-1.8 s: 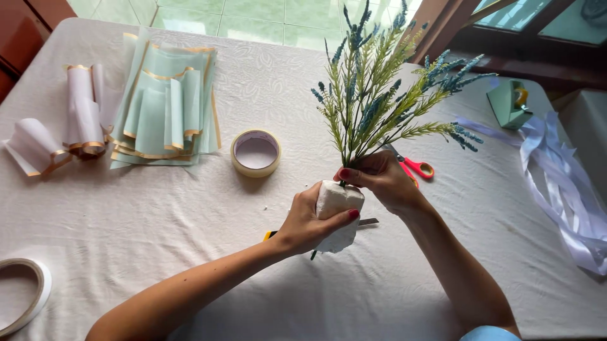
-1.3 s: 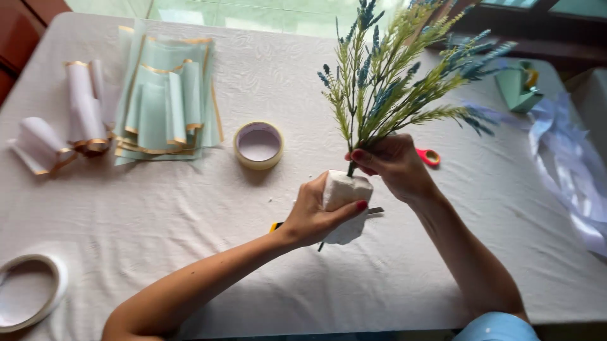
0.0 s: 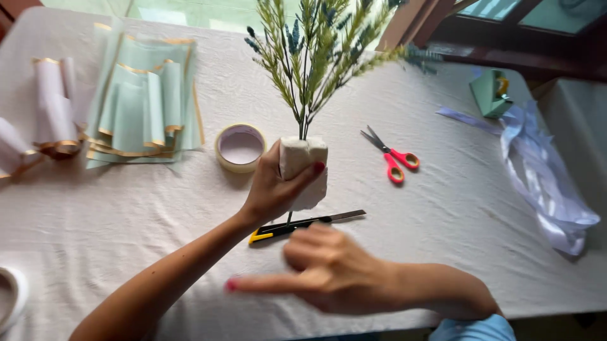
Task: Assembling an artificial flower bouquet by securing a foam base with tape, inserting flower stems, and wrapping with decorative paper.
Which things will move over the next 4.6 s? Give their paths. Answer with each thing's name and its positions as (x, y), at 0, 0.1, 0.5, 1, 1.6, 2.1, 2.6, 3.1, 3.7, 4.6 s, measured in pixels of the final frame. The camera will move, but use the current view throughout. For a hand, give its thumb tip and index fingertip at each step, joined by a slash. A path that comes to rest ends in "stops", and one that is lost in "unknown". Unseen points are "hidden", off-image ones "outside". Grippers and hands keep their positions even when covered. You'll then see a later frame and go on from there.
artificial flower bunch in white foam block: (303, 147) (311, 160) (317, 173) (304, 155) (325, 180) (325, 182) (326, 183) (327, 184) (324, 181) (339, 202)
left hand: (321, 166)/(304, 162) (328, 181)/(312, 174) (332, 192)/(316, 189) (321, 175)/(306, 171) (340, 203)/(323, 192) (340, 204)/(323, 195) (342, 204)/(322, 194) (342, 202)/(323, 195) (341, 203)/(324, 193) (346, 233)/(338, 214)
right hand: (281, 274)/(238, 282) (261, 292)/(212, 327) outside/(243, 340) (326, 211)/(344, 198) (334, 166)/(326, 163) (338, 161)/(349, 163) (328, 171)/(338, 157) (333, 176)/(339, 162) (335, 165)/(340, 156) (345, 165)/(328, 151)

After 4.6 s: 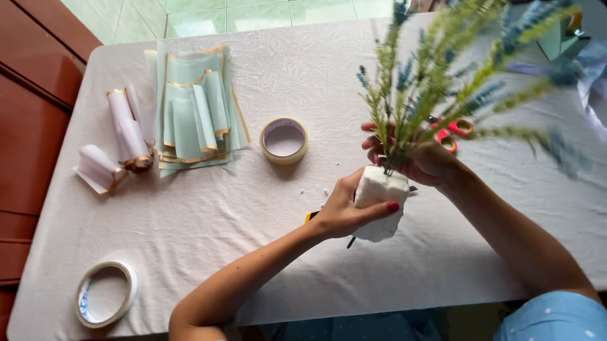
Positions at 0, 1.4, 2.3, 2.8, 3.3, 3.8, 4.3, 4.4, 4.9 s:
artificial flower bunch in white foam block: (385, 179) (404, 205) (405, 207) (408, 208) (403, 202) (389, 190) (374, 171) (374, 171) (377, 174)
left hand: (397, 208)/(386, 191) (407, 236)/(405, 217) (409, 239)/(404, 217) (411, 242)/(407, 219) (415, 231)/(401, 206) (406, 217)/(394, 188) (393, 195)/(372, 166) (396, 194)/(372, 166) (402, 195)/(376, 168)
right hand: (388, 141)/(368, 129) (410, 181)/(397, 182) (403, 174)/(386, 175) (412, 185)/(391, 174) (394, 179)/(365, 144) (396, 161)/(379, 137) (398, 145)/(403, 139) (379, 157)/(385, 146) (380, 159)/(388, 153)

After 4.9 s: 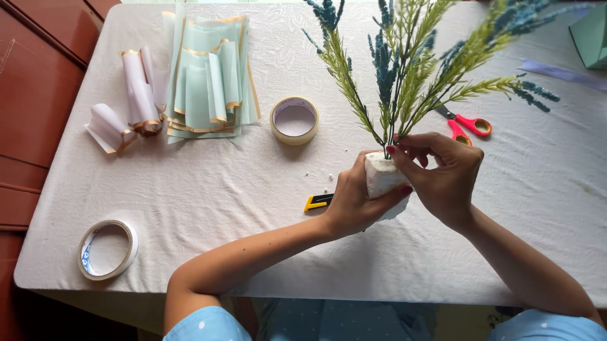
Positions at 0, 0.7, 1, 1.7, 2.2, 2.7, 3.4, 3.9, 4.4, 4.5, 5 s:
artificial flower bunch in white foam block: (386, 163) (386, 164) (387, 167) (390, 169) (405, 185) (413, 197) (389, 170) (396, 183) (395, 181) (399, 183) (401, 189)
left hand: (409, 187)/(386, 156) (401, 192)/(389, 160) (401, 193)/(397, 169) (402, 196)/(395, 171) (412, 215)/(404, 190) (423, 229)/(419, 196) (401, 197)/(393, 166) (403, 215)/(407, 188) (402, 212)/(402, 188) (413, 226)/(418, 191) (404, 219)/(412, 191)
right hand: (391, 147)/(400, 142) (393, 145)/(396, 145) (449, 113)/(440, 129) (405, 147)/(390, 134) (406, 158)/(388, 110) (398, 141)/(409, 159) (430, 131)/(419, 117) (437, 150)/(416, 149) (430, 150)/(419, 149) (420, 160)/(413, 158) (433, 163)/(418, 162)

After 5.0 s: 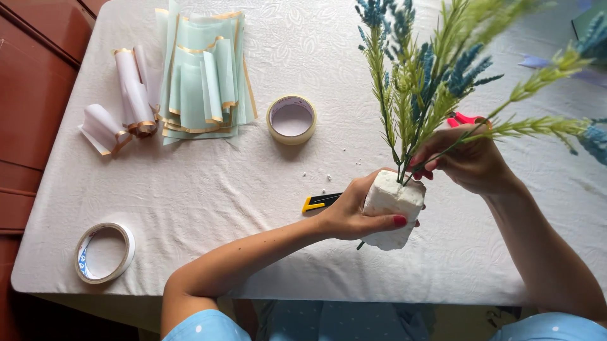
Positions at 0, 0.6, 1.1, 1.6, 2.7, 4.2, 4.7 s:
artificial flower bunch in white foam block: (399, 189) (402, 194) (398, 191) (399, 186) (405, 195) (399, 180) (387, 161)
left hand: (402, 220)/(411, 190) (403, 229)/(417, 197) (402, 224)/(409, 190) (407, 219)/(404, 187) (408, 226)/(415, 195) (410, 211)/(408, 173) (380, 187)/(359, 178)
right hand: (432, 162)/(417, 161) (431, 170)/(421, 170) (424, 163)/(412, 168) (421, 153)/(419, 166) (423, 168)/(423, 175) (396, 189)/(387, 130) (381, 175)/(372, 151)

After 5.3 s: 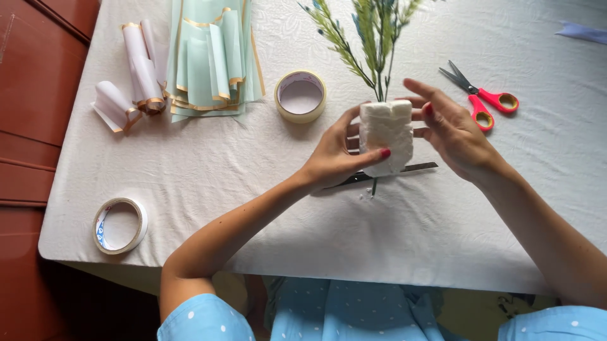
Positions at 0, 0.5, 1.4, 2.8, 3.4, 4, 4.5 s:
artificial flower bunch in white foam block: (385, 111) (371, 87) (399, 118) (380, 134) (378, 127) (381, 120) (379, 119)
black and yellow utility knife: (377, 174) (376, 175) (400, 196) stops
left hand: (388, 156)/(372, 100) (376, 135)/(366, 91) (393, 171)/(386, 131) (372, 148)/(371, 126) (371, 158)/(357, 115) (378, 148)/(353, 100) (388, 183)/(398, 144)
right hand: (425, 106)/(404, 82) (383, 180)/(381, 172) (411, 134)/(432, 63) (386, 133)/(394, 114) (391, 159)/(402, 106) (395, 151)/(407, 103) (429, 96)/(426, 96)

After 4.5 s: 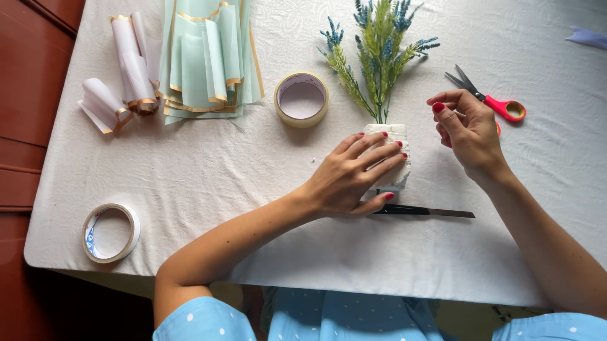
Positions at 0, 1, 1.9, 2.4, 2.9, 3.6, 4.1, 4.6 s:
yellowish clear tape roll: (302, 99) (302, 99) (302, 99) (302, 99) (302, 99) (302, 99) (289, 131) (210, 175)
left hand: (391, 196)/(403, 156) (387, 198)/(401, 157) (388, 197)/(402, 157) (385, 198)/(403, 158) (395, 199)/(407, 153) (273, 69)/(277, 55) (265, 115)/(280, 101) (203, 141)/(208, 124)
right hand: (435, 105)/(432, 105) (380, 107)/(380, 90) (372, 107)/(362, 85) (367, 118)/(355, 93) (373, 98)/(378, 60) (363, 174)/(366, 143) (505, 98)/(520, 73) (545, 82)/(555, 66)

